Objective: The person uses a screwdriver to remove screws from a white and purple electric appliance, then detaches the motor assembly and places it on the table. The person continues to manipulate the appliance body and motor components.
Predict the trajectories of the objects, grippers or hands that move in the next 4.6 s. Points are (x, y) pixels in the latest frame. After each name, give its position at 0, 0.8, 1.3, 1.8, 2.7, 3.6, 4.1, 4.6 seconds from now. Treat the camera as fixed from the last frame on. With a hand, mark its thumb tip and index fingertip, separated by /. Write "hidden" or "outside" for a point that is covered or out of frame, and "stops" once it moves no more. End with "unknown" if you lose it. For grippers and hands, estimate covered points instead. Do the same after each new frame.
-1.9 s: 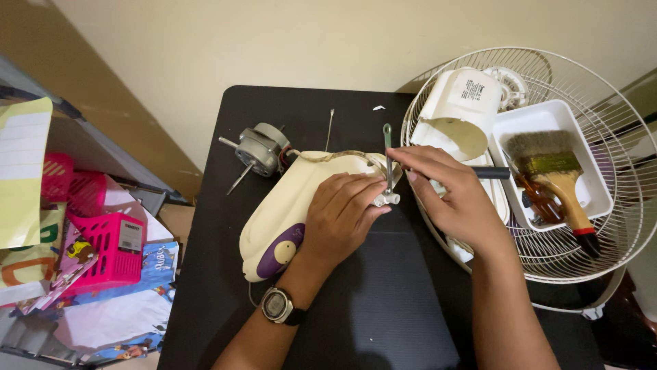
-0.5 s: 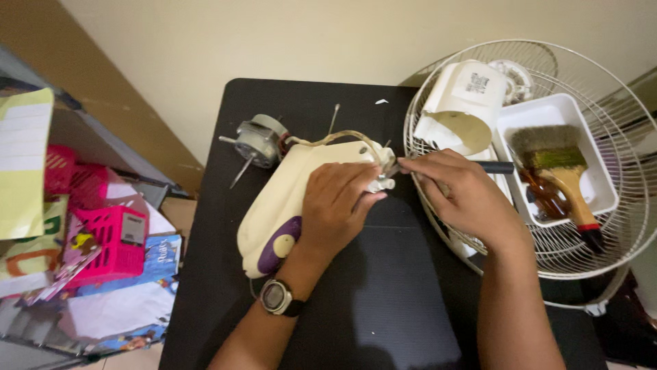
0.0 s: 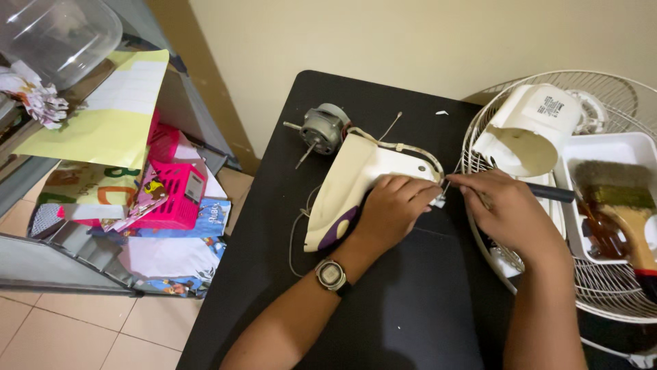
white and purple fan base: (347, 187) (363, 194) (371, 179) (371, 175) (408, 210) (412, 193) (400, 184) (398, 182)
left hand: (427, 207)/(438, 189) (430, 216)/(434, 199) (374, 200)/(369, 165) (369, 187)/(352, 157) (388, 194)/(385, 176) (402, 183)/(397, 159) (343, 141)/(343, 121) (320, 138)/(306, 106)
right hand: (465, 193)/(450, 176) (455, 203)/(446, 186) (448, 208)/(448, 186) (436, 211)/(439, 200) (441, 156)/(440, 126) (418, 175)/(452, 122) (411, 177)/(428, 142) (345, 153)/(356, 106)

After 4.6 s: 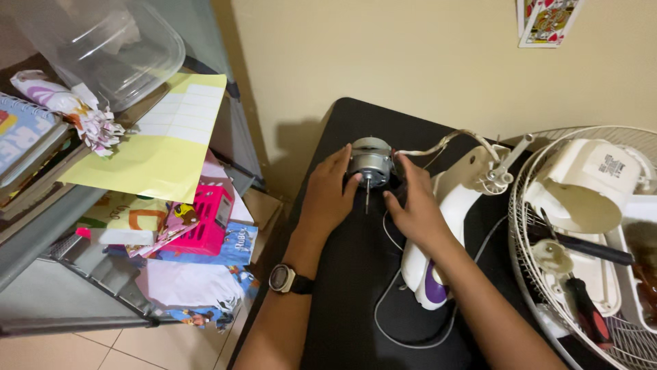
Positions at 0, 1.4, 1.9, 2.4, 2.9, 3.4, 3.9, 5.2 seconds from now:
white and purple fan base: (443, 221) (443, 221) (443, 221) (443, 221) (465, 240) (462, 247) (456, 250) (456, 250)
grey metal fan motor: (371, 162) (369, 174) (374, 156) (383, 158) (404, 164) (458, 151) (447, 137) (439, 152)
left hand: (359, 176)/(348, 144) (368, 183)/(348, 156) (362, 160)/(346, 134) (369, 162)/(355, 139) (382, 172)/(378, 147) (428, 164)/(429, 128) (415, 153)/(421, 127) (412, 173)/(413, 132)
right hand: (384, 193)/(401, 149) (395, 197)/(397, 157) (412, 199)/(438, 147) (514, 192)/(540, 164) (483, 200)/(504, 162) (480, 210)/(502, 166) (519, 161)/(531, 128) (495, 150)/(497, 149)

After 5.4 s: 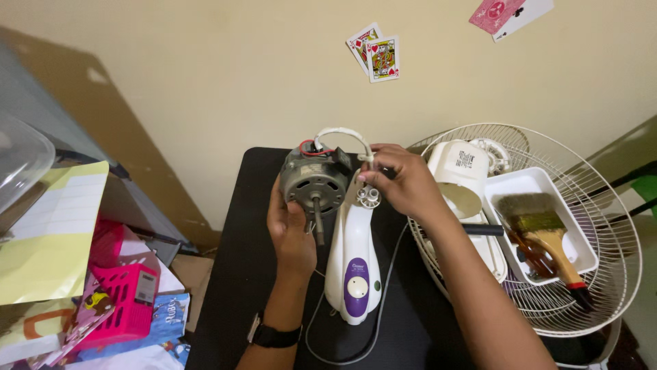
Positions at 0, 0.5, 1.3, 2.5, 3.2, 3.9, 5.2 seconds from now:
white and purple fan base: (354, 257) (354, 257) (354, 257) (354, 257) (353, 276) (353, 282) (353, 282)
grey metal fan motor: (315, 180) (317, 178) (322, 178) (334, 148) (319, 164) (340, 145) (366, 152)
left hand: (292, 206)/(293, 165) (294, 202)/(287, 165) (297, 203)/(306, 163) (304, 174)/(314, 141) (298, 188)/(302, 161) (324, 156)/(321, 140) (346, 171)/(337, 136)
right hand: (360, 177)/(363, 170) (369, 160)/(369, 157) (379, 185)/(389, 141) (372, 194)/(382, 157) (384, 179)/(383, 168) (376, 172)/(373, 169) (411, 176)/(428, 153)

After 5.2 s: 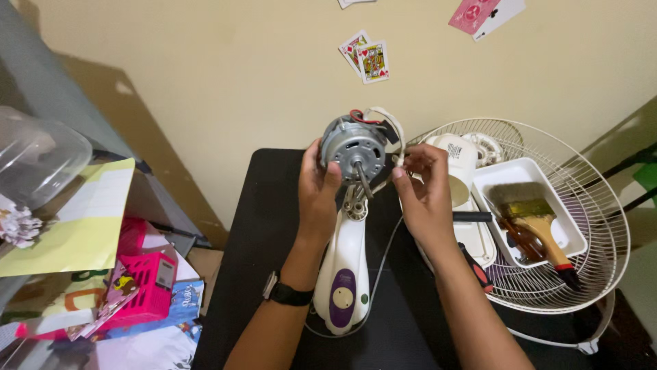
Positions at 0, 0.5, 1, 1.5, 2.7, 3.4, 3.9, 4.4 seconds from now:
white and purple fan base: (344, 267) (344, 267) (344, 267) (344, 267) (348, 269) (352, 268) (310, 246) (316, 243)
grey metal fan motor: (353, 149) (369, 159) (383, 167) (372, 169) (389, 176) (413, 173) (448, 161) (449, 176)
left hand: (334, 165)/(329, 137) (353, 174)/(338, 139) (380, 187)/(355, 145) (353, 173)/(346, 149) (354, 200)/(357, 168) (371, 219)/(357, 183) (366, 210)/(375, 182) (373, 220)/(389, 191)
right hand: (395, 170)/(410, 148) (400, 170)/(400, 152) (397, 191)/(404, 156) (411, 197)/(415, 154) (401, 186)/(401, 156) (426, 181)/(427, 150) (463, 169)/(465, 168) (460, 187)/(469, 164)

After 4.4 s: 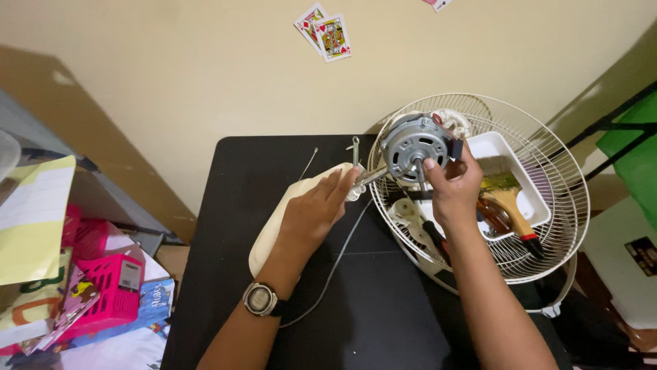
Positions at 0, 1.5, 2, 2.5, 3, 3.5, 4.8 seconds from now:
white and purple fan base: (281, 228) (291, 230) (300, 241) (286, 236) (286, 236) (286, 236) (304, 226)
grey metal fan motor: (416, 148) (392, 168) (360, 152) (325, 142) (305, 141) (295, 140) (320, 144)
left hand: (340, 199)/(353, 168) (346, 197)/(355, 166) (318, 188)/(322, 155) (312, 160)/(303, 105) (276, 151)/(279, 106) (283, 170)/(255, 124) (285, 162)/(283, 148)
right hand: (426, 159)/(435, 135) (391, 196)/(422, 152) (371, 185)/(386, 129) (345, 177)/(351, 125) (319, 179)/(335, 119) (310, 173)/(323, 120) (319, 196)/(342, 162)

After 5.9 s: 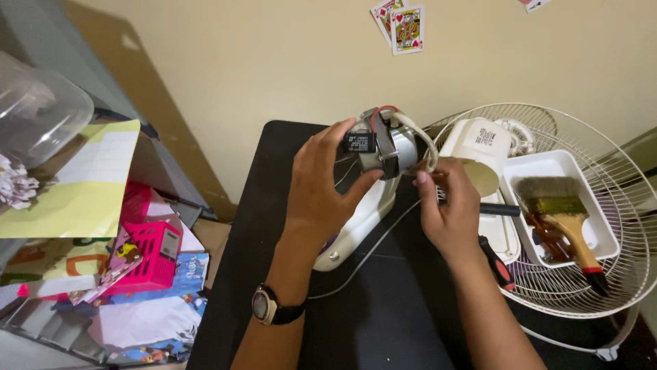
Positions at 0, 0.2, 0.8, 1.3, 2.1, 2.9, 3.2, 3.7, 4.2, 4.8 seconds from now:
left hand: (381, 172)/(351, 119) (379, 172)/(353, 118) (379, 176)/(351, 122) (377, 176)/(352, 121) (381, 172)/(347, 121) (380, 172)/(346, 118) (370, 173)/(364, 145) (451, 235)/(466, 210) (473, 230)/(478, 206) (527, 251)/(538, 237)
right hand: (421, 172)/(426, 166) (413, 186)/(419, 179) (418, 182)/(421, 176) (444, 145)/(446, 139) (421, 173)/(425, 165) (422, 177)/(427, 166) (428, 190)/(428, 183) (499, 223)/(502, 219) (483, 246)/(495, 233) (550, 255)/(557, 242)

